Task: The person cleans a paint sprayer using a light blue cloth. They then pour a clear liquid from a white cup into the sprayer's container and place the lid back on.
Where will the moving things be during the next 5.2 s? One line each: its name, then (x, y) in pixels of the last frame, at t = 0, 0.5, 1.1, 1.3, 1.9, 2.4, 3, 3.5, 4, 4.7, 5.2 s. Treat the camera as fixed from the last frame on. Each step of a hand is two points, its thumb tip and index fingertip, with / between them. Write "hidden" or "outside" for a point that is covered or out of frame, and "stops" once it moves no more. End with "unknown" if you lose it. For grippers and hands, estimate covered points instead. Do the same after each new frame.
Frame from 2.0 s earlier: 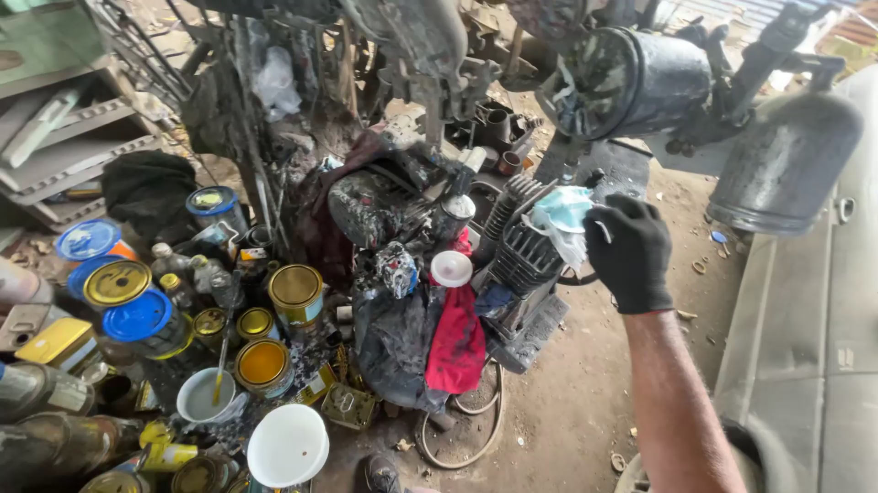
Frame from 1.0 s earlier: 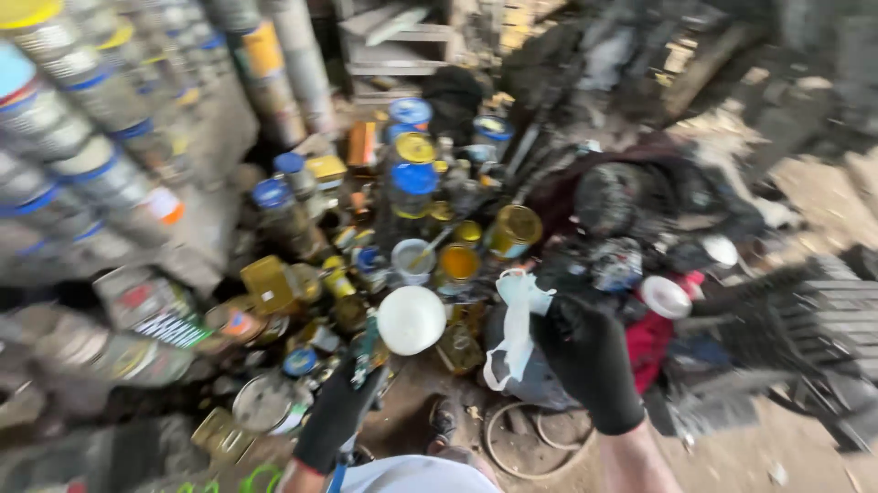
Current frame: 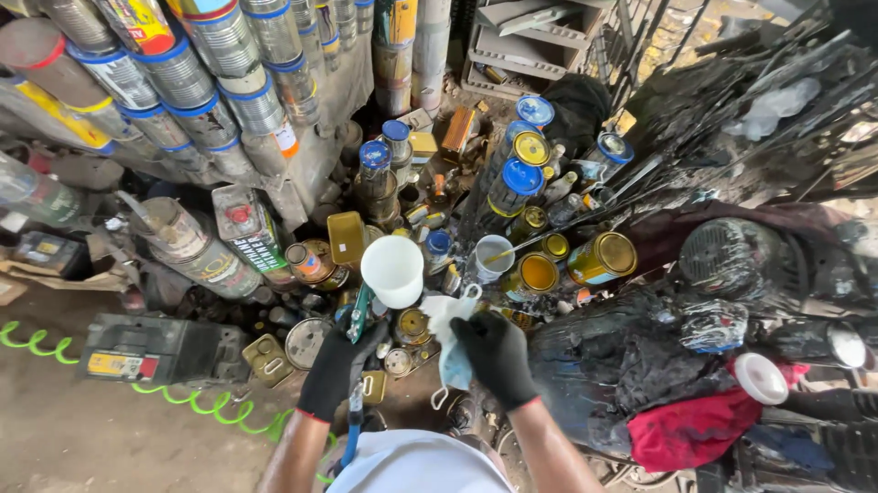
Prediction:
paint spray gun with white cup: (384, 285) (371, 283) (359, 287) (364, 285) (373, 287) (399, 298) (404, 298) (395, 301) (361, 292) (363, 308) (337, 301)
light blue face mask (cloth): (451, 338) (386, 341) (396, 344) (404, 350) (419, 330) (440, 316) (442, 315) (413, 328) (399, 322) (382, 348) (386, 329)
left hand: (384, 331)/(381, 321) (376, 335)/(372, 312) (368, 333)/(370, 324) (370, 332)/(370, 322) (377, 330)/(372, 327) (389, 344)/(384, 319) (388, 342)/(387, 331) (387, 347)/(381, 334) (366, 341)/(364, 332) (366, 346)/(362, 322) (349, 340)/(345, 330)
right hand: (456, 322)/(467, 330) (398, 340)/(395, 337) (425, 334)/(400, 331) (428, 342)/(406, 338) (426, 327)/(436, 312) (403, 342)/(396, 320) (405, 341)/(405, 334) (400, 343)/(405, 343) (435, 326)/(431, 323) (396, 334)/(391, 341) (429, 325)/(432, 326)

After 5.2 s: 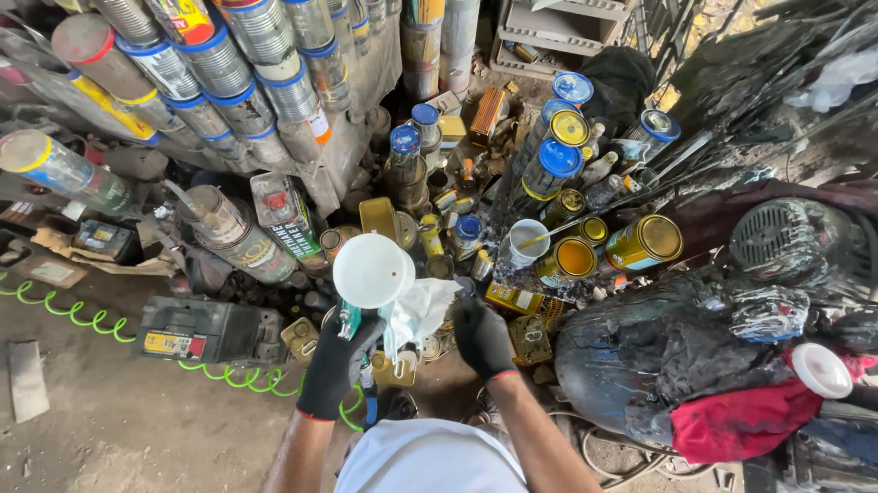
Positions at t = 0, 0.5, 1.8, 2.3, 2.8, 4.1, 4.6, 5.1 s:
paint spray gun with white cup: (368, 283) (391, 285) (403, 290) (387, 282) (410, 288) (442, 289) (424, 276) (449, 285)
light blue face mask (cloth): (416, 312) (409, 324) (427, 328) (421, 334) (425, 350) (434, 343) (431, 334) (437, 336)
left hand: (379, 322)/(376, 312) (387, 320)/(386, 307) (398, 341)/(401, 317) (379, 317)/(384, 318) (399, 329)/(406, 317) (426, 337)/(426, 320) (424, 321)/(423, 318) (429, 329)/(429, 314)
right hand: (458, 309)/(462, 310) (401, 335)/(396, 320) (452, 324)/(424, 303) (436, 340)/(426, 333) (429, 338)/(424, 336) (444, 317)/(436, 319) (443, 308)/(444, 302) (450, 303)/(447, 303)

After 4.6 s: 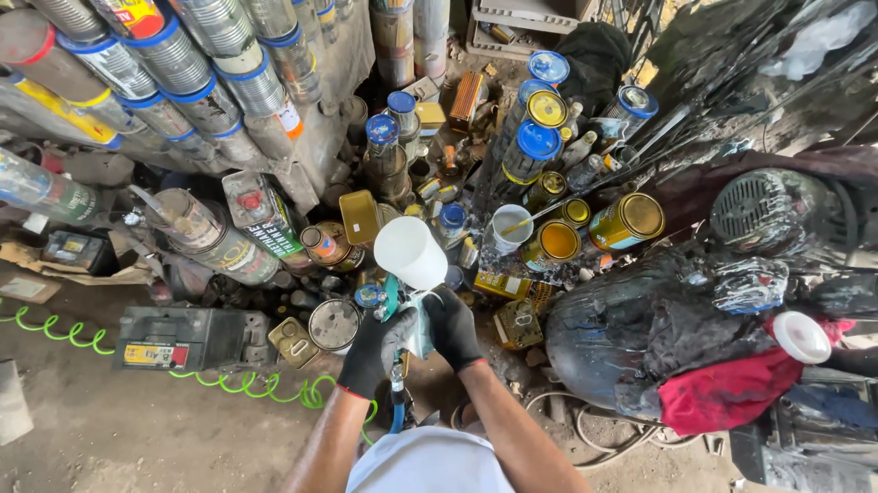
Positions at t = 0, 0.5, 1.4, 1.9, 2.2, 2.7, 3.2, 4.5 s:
paint spray gun with white cup: (406, 268) (432, 275) (433, 280) (431, 282) (430, 277) (439, 288) (440, 292) (437, 284)
light blue face mask (cloth): (417, 326) (423, 327) (419, 323) (417, 324) (420, 322) (422, 331) (422, 347) (420, 334)
left hand: (409, 313)/(407, 310) (414, 321)/(413, 306) (409, 324)/(402, 308) (405, 325)/(400, 306) (408, 318)/(401, 293) (409, 331)/(403, 300) (418, 333)/(413, 307) (416, 325)/(406, 290)
right hand: (427, 299)/(428, 293) (434, 294)/(431, 293) (422, 317)/(425, 317) (429, 319)/(430, 320) (419, 325)/(421, 330) (426, 334)/(427, 325) (425, 322)/(425, 327) (411, 351)/(414, 359)

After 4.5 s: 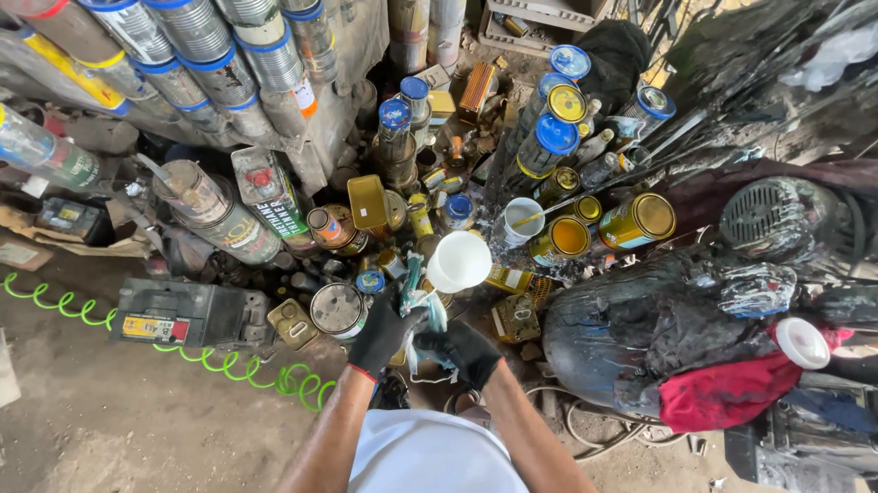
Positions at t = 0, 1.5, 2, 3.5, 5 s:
paint spray gun with white cup: (447, 273) (462, 281) (437, 267) (400, 245) (402, 313)
light blue face mask (cloth): (428, 322) (436, 330) (429, 320) (502, 302) (450, 307)
left hand: (425, 313)/(416, 278) (432, 335)/(435, 295) (418, 307)/(416, 286) (397, 271)/(401, 281) (415, 330)/(412, 290)
right hand: (419, 338)/(421, 346) (443, 304)/(441, 299) (426, 323)/(426, 320) (499, 310)/(506, 310) (479, 268)/(478, 257)

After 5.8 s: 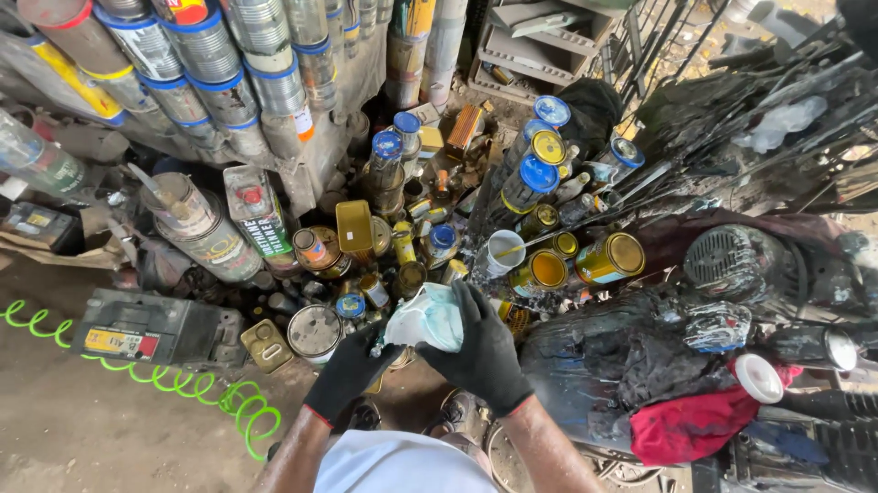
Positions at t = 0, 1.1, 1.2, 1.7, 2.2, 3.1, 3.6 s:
paint spray gun with white cup: (383, 340) (393, 342) (389, 342) (387, 345) (393, 351) (364, 342) (367, 331)
light blue face mask (cloth): (427, 319) (436, 343) (434, 344) (431, 351) (441, 357) (400, 337) (401, 320)
left hand: (399, 348)/(395, 322) (408, 356)/(402, 321) (405, 356)/(400, 322) (408, 361)/(401, 324) (402, 362)/(408, 348) (370, 350)/(372, 343) (379, 337)/(379, 332)
right hand: (421, 347)/(459, 282) (433, 351)/(447, 294) (434, 345)/(446, 294) (441, 339)/(450, 304) (462, 334)/(460, 312) (558, 264)/(553, 267) (540, 235)/(537, 234)

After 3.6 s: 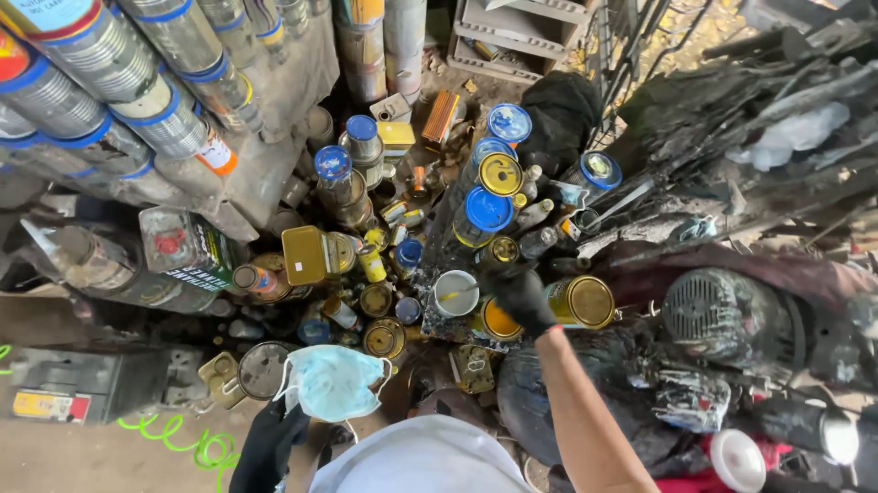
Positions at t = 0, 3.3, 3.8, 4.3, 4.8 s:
light blue face mask (cloth): (335, 382) hidden (315, 371) (334, 365) (333, 370)
yellow paint can lid: (499, 174) (499, 174) (471, 167) (495, 318) (490, 313)
paint stirring stick: (469, 288) (482, 259) stops
right hand: (489, 281)/(487, 279) (519, 270)/(538, 233) (462, 187)/(487, 147) (490, 346)/(501, 293) (487, 332)/(498, 290)

